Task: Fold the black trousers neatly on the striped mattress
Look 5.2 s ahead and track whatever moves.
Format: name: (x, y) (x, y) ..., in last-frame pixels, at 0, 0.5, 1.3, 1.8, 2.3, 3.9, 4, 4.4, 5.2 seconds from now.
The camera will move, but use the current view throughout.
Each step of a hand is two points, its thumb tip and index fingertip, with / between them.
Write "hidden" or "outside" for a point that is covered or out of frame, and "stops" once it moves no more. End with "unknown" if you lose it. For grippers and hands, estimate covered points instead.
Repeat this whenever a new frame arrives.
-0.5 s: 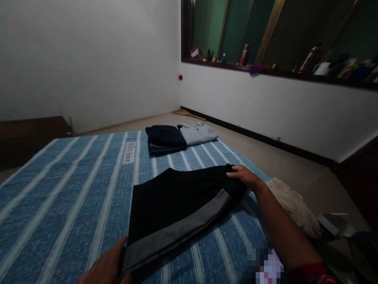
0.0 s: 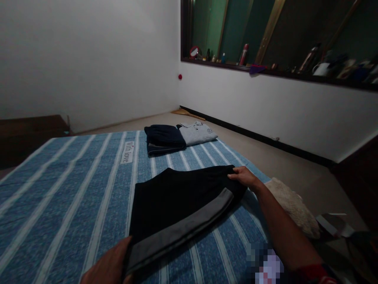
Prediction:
black trousers with grey stripe: (182, 208) (185, 206) (185, 206) (186, 206) (189, 205) (162, 210) (165, 212) (161, 211) (155, 215)
right hand: (227, 176)/(227, 176) (232, 175)/(229, 174) (234, 175)/(235, 177) (234, 174)/(237, 177) (234, 174)/(238, 170) (213, 180)/(217, 180) (212, 182)/(216, 182) (213, 181)/(217, 184) (198, 177)/(198, 174)

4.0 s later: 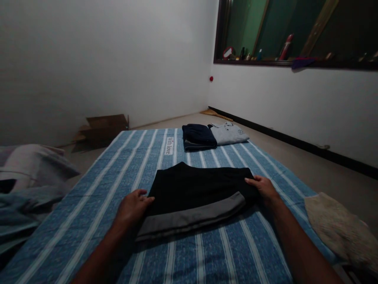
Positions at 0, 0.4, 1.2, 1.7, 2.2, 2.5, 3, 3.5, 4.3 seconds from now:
black trousers with grey stripe: (198, 197) (195, 196) (190, 198) stops
right hand: (243, 179)/(247, 181) (244, 179)/(247, 182) (229, 173)/(229, 169) (216, 177)/(218, 176) (216, 174)/(218, 175) (217, 173)/(217, 174) (217, 181)/(217, 185) (218, 184)/(214, 186) (219, 197)/(215, 194)

